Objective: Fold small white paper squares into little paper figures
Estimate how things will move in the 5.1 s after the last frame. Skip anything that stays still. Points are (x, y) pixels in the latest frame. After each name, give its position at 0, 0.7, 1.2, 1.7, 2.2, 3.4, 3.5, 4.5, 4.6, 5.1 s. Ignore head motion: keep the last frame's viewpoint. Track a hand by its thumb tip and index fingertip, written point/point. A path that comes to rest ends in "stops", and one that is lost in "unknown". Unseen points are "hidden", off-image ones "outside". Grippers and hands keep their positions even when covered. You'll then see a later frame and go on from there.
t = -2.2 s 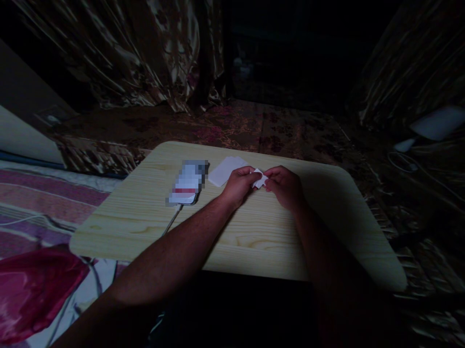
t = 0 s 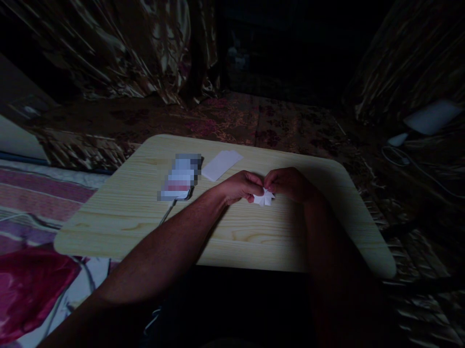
small folded white paper figure: (264, 197) (265, 199) (266, 196) (267, 196) (267, 194) (267, 191) (267, 191) (263, 179) (263, 177) (260, 172)
left hand: (263, 195)/(263, 194) (264, 195)/(265, 195) (264, 192)/(264, 193) (266, 192)/(263, 193) (267, 192)/(265, 192) (270, 189)/(265, 189) (271, 189)/(267, 188) (270, 186)/(266, 182) (268, 183)/(264, 180) (265, 179)/(261, 175)
right hand: (268, 190)/(267, 189) (268, 190)/(269, 190) (268, 187)/(269, 187) (268, 187)/(270, 186) (268, 186)/(270, 185) (270, 183)/(269, 178) (270, 182)/(269, 177) (268, 174)/(272, 171) (268, 174)/(271, 170) (268, 177)/(267, 170)

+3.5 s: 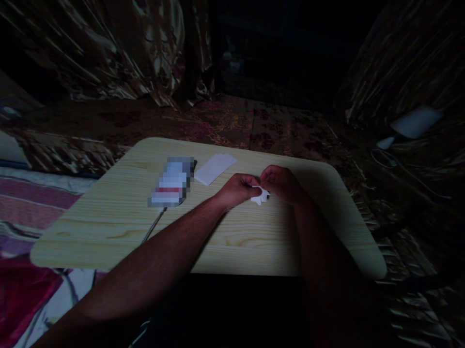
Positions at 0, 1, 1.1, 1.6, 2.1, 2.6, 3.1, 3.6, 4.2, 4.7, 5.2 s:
small folded white paper figure: (261, 195) (257, 183) (256, 181) (254, 176) (255, 176) (255, 174) (256, 175) (256, 174) (255, 175) (254, 172) (255, 171)
left hand: (264, 193)/(260, 192) (263, 190)/(260, 186) (261, 187)/(258, 184) (259, 183)/(255, 179) (259, 182)/(253, 179) (259, 183)/(255, 168) (260, 184)/(255, 170) (259, 185)/(256, 171) (258, 185)/(255, 172) (255, 180)/(252, 170) (252, 170)/(251, 171)
right hand: (263, 186)/(262, 181) (262, 178)/(265, 175) (262, 178)/(265, 174) (262, 181)/(260, 174) (263, 182)/(262, 180) (263, 180)/(263, 179) (262, 180)/(264, 182) (260, 181)/(263, 183) (260, 180)/(261, 182) (259, 177)/(261, 179) (259, 174)/(261, 177)

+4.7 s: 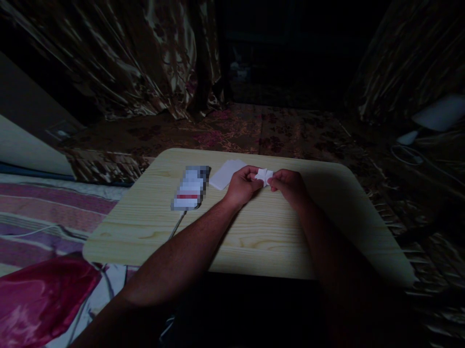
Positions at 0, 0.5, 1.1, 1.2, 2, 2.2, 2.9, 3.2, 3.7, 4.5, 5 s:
small folded white paper figure: (264, 176) (265, 175) (263, 172) (263, 173) (265, 176) (264, 182) (264, 185) (263, 179) (264, 178) (264, 183) (264, 186)
left hand: (266, 183)/(262, 174) (262, 174)/(261, 175) (263, 176)/(260, 176) (263, 176)/(262, 176) (261, 178)/(259, 173) stops
right hand: (269, 180)/(271, 182) (269, 178)/(271, 180) (265, 182)/(263, 174) (265, 183)/(261, 172) (272, 177)/(268, 173) (268, 180)/(266, 178) (269, 182)/(267, 178) (267, 180)/(270, 169) (268, 179)/(270, 178) stops

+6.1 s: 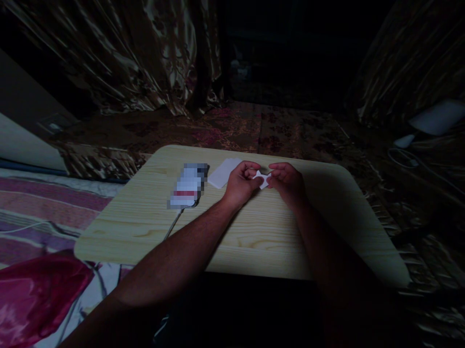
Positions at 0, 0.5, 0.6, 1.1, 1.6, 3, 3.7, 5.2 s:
left hand: (265, 179)/(259, 168) (265, 181)/(259, 170) (265, 181)/(259, 170) (265, 182)/(260, 171) (265, 182)/(260, 170) (267, 186)/(262, 172) (268, 181)/(262, 175) (270, 184)/(265, 184)

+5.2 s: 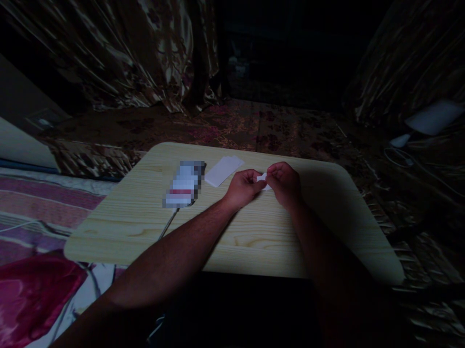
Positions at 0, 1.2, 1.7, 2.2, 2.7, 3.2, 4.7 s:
left hand: (268, 183)/(263, 183) (266, 183)/(262, 182) (264, 177)/(259, 178) (262, 177)/(258, 177) (260, 176)/(259, 177) (265, 179)/(260, 180) (260, 173)/(255, 173)
right hand: (268, 176)/(270, 171) (267, 178)/(270, 172) (266, 179)/(268, 172) (266, 180)/(268, 172) (266, 183)/(266, 175) (268, 180)/(270, 173) (261, 182)/(263, 177)

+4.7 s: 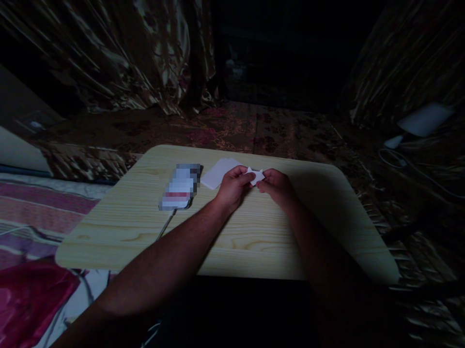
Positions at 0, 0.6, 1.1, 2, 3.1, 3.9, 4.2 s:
left hand: (257, 175)/(251, 175) (258, 180)/(256, 171) (254, 176)/(250, 166) (258, 181)/(258, 176) (259, 180)/(254, 174) stops

